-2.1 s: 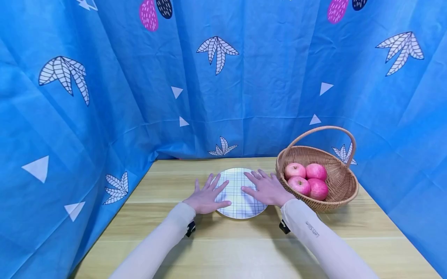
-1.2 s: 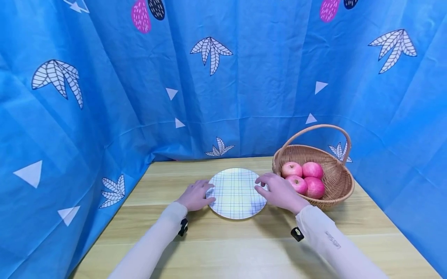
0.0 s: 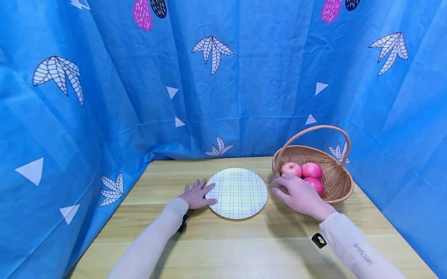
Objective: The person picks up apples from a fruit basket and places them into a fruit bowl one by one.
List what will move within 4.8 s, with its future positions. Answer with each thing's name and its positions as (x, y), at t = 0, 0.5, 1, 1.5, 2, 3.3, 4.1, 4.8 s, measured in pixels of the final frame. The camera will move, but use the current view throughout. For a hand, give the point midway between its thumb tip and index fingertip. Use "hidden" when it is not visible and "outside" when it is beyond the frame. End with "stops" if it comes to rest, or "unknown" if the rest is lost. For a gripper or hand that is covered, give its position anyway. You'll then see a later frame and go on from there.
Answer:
right hand: (270, 188) (280, 185) (285, 182) (291, 176) (294, 169) (301, 151) (303, 151) (310, 154)

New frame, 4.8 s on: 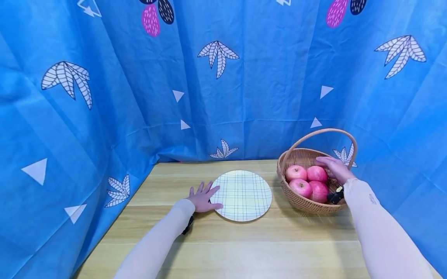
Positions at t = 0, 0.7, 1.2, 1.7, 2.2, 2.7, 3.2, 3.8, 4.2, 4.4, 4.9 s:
right hand: (315, 158) (310, 165) (308, 170) (310, 173) (310, 174) (309, 178) (310, 177) (313, 176) (315, 172) stops

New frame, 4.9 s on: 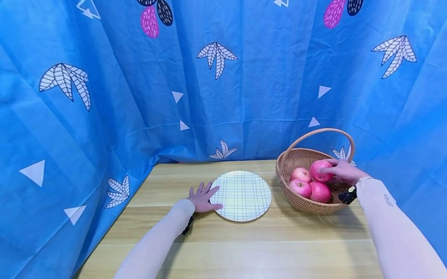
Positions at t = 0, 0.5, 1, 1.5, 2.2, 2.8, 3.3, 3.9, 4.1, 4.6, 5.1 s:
pink-red apple: (321, 171) (322, 170) (326, 171) (326, 170) (325, 171) (323, 170) (316, 171) (307, 173) (303, 174) (289, 175) (276, 176)
right hand: (316, 169) (317, 167) (321, 168) (322, 167) (321, 166) (317, 167) (310, 168) (301, 172) (296, 171) (283, 173) (269, 173)

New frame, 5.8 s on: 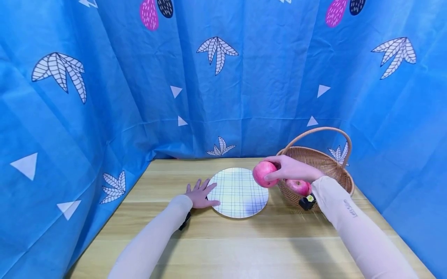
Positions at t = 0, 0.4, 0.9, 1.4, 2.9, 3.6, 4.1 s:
pink-red apple: (266, 174) (260, 172) (254, 172) (248, 171) (238, 176) (234, 176) (226, 174)
right hand: (260, 170) (253, 169) (247, 170) (240, 169) (231, 175) (227, 176) (219, 174)

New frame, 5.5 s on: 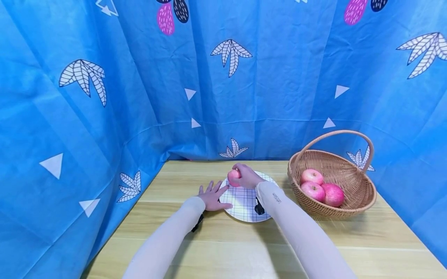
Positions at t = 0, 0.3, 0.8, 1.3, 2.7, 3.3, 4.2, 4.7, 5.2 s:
right hand: (229, 175) (230, 173) (232, 178) (233, 178) (239, 177) (244, 177) (252, 178) (263, 181) (272, 180)

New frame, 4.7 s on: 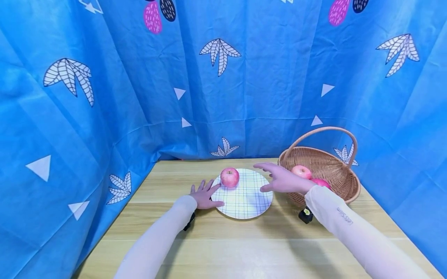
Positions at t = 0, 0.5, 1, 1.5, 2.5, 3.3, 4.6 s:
right hand: (253, 178) (263, 177) (273, 177) (285, 178) (308, 170) (316, 168) (318, 177)

